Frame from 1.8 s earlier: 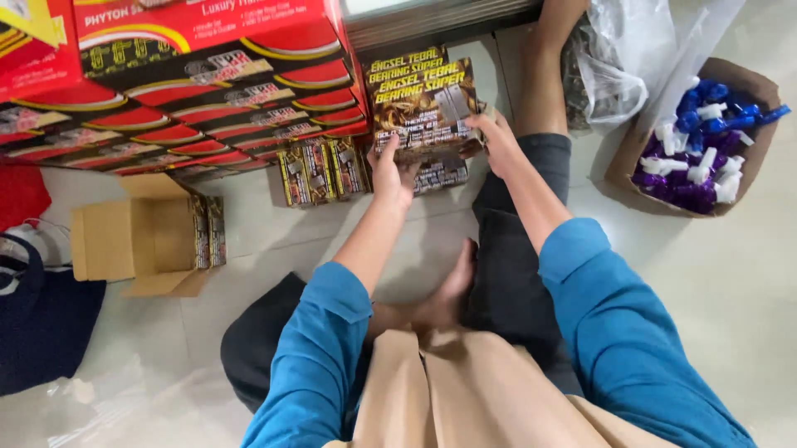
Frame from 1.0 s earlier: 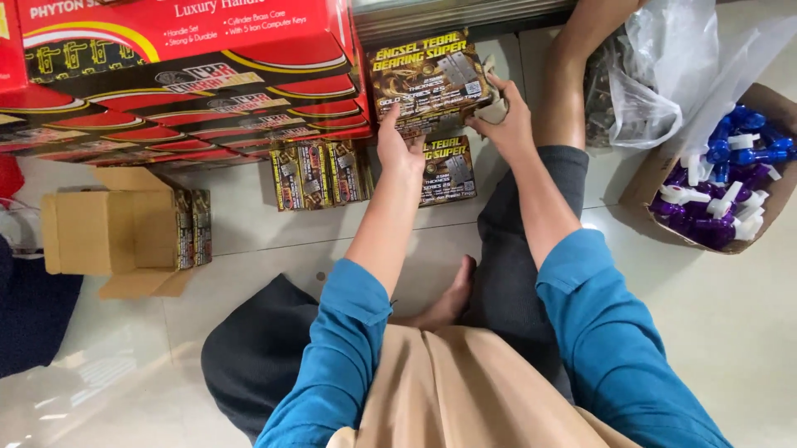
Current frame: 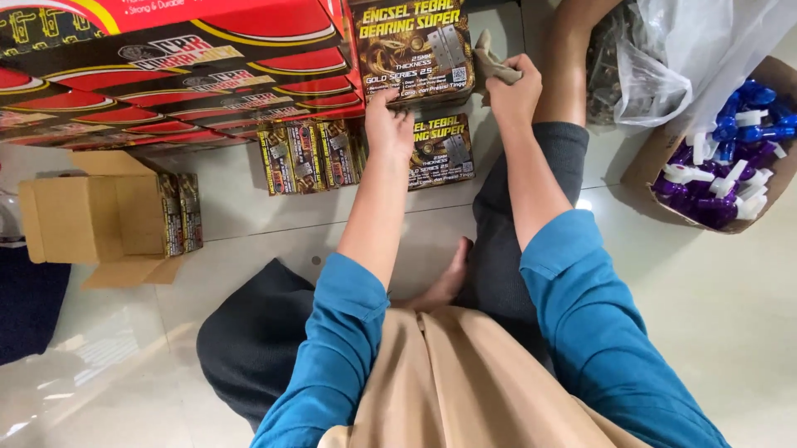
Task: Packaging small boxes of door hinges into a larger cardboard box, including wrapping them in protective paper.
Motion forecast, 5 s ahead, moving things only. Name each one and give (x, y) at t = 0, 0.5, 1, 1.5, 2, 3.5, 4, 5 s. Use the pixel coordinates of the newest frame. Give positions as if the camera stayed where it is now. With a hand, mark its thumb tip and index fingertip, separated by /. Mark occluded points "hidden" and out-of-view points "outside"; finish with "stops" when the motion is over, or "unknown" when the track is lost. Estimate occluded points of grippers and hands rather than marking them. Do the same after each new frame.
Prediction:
closed printed hinge carton: (412, 50) (407, 55) (435, 90) stops
crumpled beige cloth: (493, 65) (478, 87) (457, 132) (460, 242) (447, 252) (467, 220) stops
open cardboard hinge carton: (123, 218) (123, 218) (123, 218) (86, 226) (58, 306) (391, 298) (383, 306) (383, 306)
left hand: (394, 94)/(391, 94) (410, 95)/(400, 95) (387, 107)/(386, 96) (196, 211)/(147, 189) (173, 258)/(169, 260) (361, 233)/(361, 210) (338, 174)/(342, 167) (380, 169)/(369, 184)
right hand: (493, 83)/(504, 80) (473, 102)/(474, 54) (457, 149)/(457, 107) (464, 243)/(464, 230) (447, 253)/(446, 237) (468, 227)/(476, 209) stops

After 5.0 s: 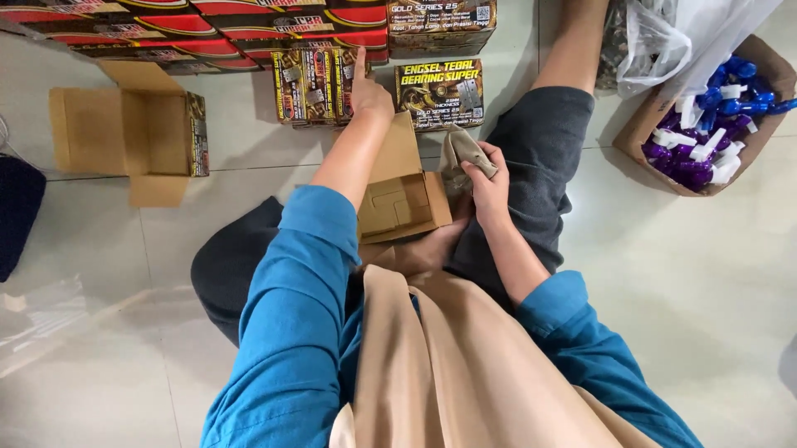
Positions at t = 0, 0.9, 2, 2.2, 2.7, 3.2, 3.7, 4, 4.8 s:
crumpled beige cloth: (463, 157) (445, 187) (472, 152) (470, 154) (466, 158) (465, 157) (452, 158) (415, 189) (376, 234)
small printed hinge box: (327, 93) (327, 93) (327, 93) (327, 93) (327, 93) (327, 93) (310, 96) (347, 190) (345, 227)
left hand: (379, 109)/(366, 125) (352, 113)/(352, 128) (342, 114)/(293, 82) (336, 125)/(302, 79) (324, 123)/(312, 78) (304, 106)/(333, 89) (316, 103)/(322, 80) (361, 192)/(362, 172) (355, 199)/(378, 181)
right hand: (465, 163)/(473, 147) (440, 174)/(440, 160) (500, 146)/(498, 133) (495, 146)/(493, 135) (490, 146)/(489, 136) (488, 147)/(488, 136) (478, 152)/(475, 136) (441, 176)/(426, 156) (357, 274)/(356, 234)

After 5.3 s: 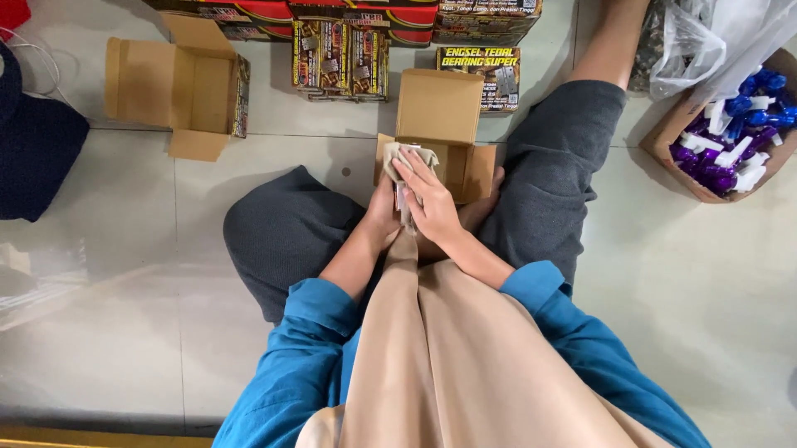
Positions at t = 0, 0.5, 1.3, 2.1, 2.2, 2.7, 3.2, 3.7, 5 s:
crumpled beige cloth: (410, 165) (417, 157) (415, 161) (420, 160) (428, 151) (410, 183) (400, 193) (411, 179) (428, 156)
small printed hinge box: (405, 178) (407, 190) (405, 186) (415, 182) (417, 179) (407, 160) (399, 160) (405, 164) (411, 183)
left hand: (396, 188)/(407, 159) (400, 169)/(420, 170) (405, 163)/(425, 172) (426, 191)/(418, 154) (425, 195)/(414, 150) (380, 151)/(416, 149) (384, 161)/(411, 153) (394, 158)/(401, 139) (409, 168)/(408, 147)
right hand: (403, 191)/(390, 164) (412, 173)/(400, 147) (417, 176)/(401, 155) (433, 183)/(409, 173) (440, 171)/(417, 157) (413, 197)/(398, 194) (409, 205)/(393, 203) (424, 195)/(405, 186) (436, 167)/(426, 161)

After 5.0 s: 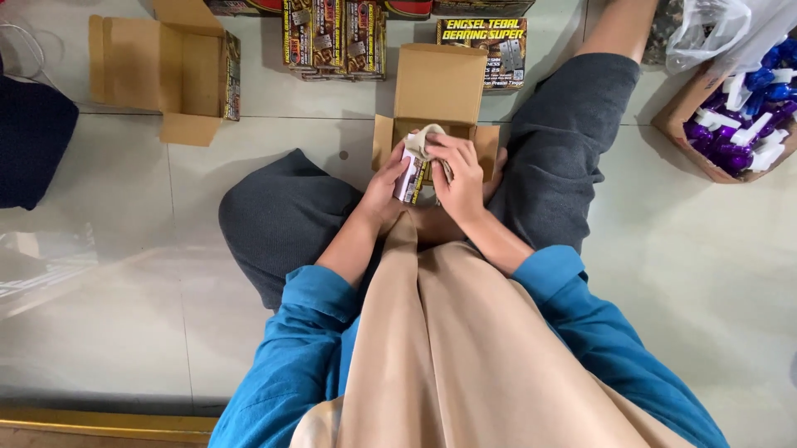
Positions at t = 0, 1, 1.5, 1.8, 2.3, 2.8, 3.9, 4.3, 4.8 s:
crumpled beige cloth: (428, 144) (428, 159) (422, 188) (415, 203) (404, 199) (412, 187) (427, 142) (409, 199) (418, 188)
small printed hinge box: (412, 171) (412, 165) (395, 164) (391, 167) (393, 163) (404, 160) (425, 172) (406, 158) (404, 162)
left hand: (409, 155)/(409, 132) (408, 156)/(413, 135) (398, 156)/(407, 134) (390, 152)/(392, 126) (370, 136)/(399, 130) (393, 145)/(399, 124) (411, 175)/(411, 133) (386, 147)/(391, 130) (375, 153)/(419, 158)
right hand: (437, 155)/(427, 149) (429, 164)/(422, 166) (422, 197)/(418, 200) (415, 212)/(411, 215) (410, 211)/(403, 211) (419, 188)/(416, 185) (436, 151)/(426, 152) (417, 204)/(410, 206) (413, 195)/(414, 178)

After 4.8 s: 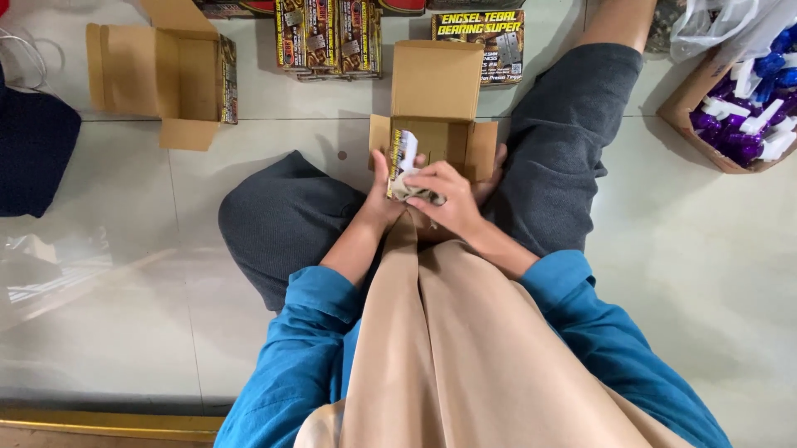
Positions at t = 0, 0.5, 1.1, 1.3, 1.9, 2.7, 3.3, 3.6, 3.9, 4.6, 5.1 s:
crumpled beige cloth: (415, 188) (424, 164) (426, 167) (408, 191) (453, 188) (415, 188) (415, 188) (415, 188) (468, 168) (452, 164) (450, 164)
small printed hinge box: (401, 162) (422, 168) (422, 169) (414, 160) (416, 148) (406, 151) (399, 152) (402, 153) (398, 143) stops
small printed hinge box: (290, 32) (290, 32) (290, 32) (290, 32) (290, 32) (290, 32) (290, 32) (290, 32) (290, 32) (294, 27) (285, 79)
left hand: (373, 153)/(418, 157) (408, 157)/(431, 158) (409, 151)/(430, 162) (403, 153)/(426, 162) (411, 151)/(413, 130) (387, 149)/(374, 134) (388, 148)/(375, 137) (384, 143)/(368, 131) (316, 80)/(293, 83) (312, 49)/(290, 60) (292, 87)/(286, 85)
right hand: (410, 195)/(411, 179) (421, 168)/(421, 169) (427, 170)/(424, 171) (415, 196)/(410, 195) (440, 146)/(443, 151) (406, 161)/(413, 153) (414, 159)/(419, 150) (415, 154)/(423, 147) (470, 123)/(454, 121) (458, 125)/(449, 122) (457, 124)/(441, 135)

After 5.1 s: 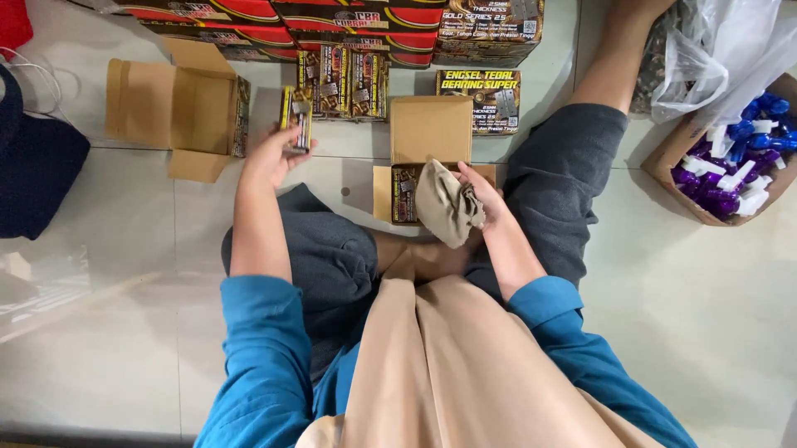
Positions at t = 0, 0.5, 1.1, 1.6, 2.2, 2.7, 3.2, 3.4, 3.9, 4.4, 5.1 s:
crumpled beige cloth: (447, 203) (467, 167) (418, 197) (414, 201) (414, 191) (418, 185) (428, 183) (429, 174) (405, 210) (458, 180) (445, 186)
small printed hinge box: (296, 119) (404, 194) (406, 188) (406, 187) (406, 198) (408, 198) (411, 199) (410, 198) (400, 181) (407, 191) (416, 202)
left hand: (301, 125)/(295, 123) (411, 196)/(400, 174) (394, 197)/(412, 196) (394, 184)/(413, 194) (407, 191)/(417, 191) (417, 212)/(423, 182) (417, 214)/(414, 165) (420, 216)/(420, 169) (382, 181)/(387, 164) (417, 198)/(408, 179) (416, 196)/(416, 180)
right hand: (454, 165)/(438, 174) (463, 173)/(462, 141) (415, 216)/(401, 219) (410, 222)/(400, 227) (416, 207)/(402, 211) (417, 202)/(402, 203) (427, 195)/(410, 195) (430, 187)/(413, 186) (410, 225)/(391, 232) (472, 184)/(449, 177) (459, 183)/(444, 170)

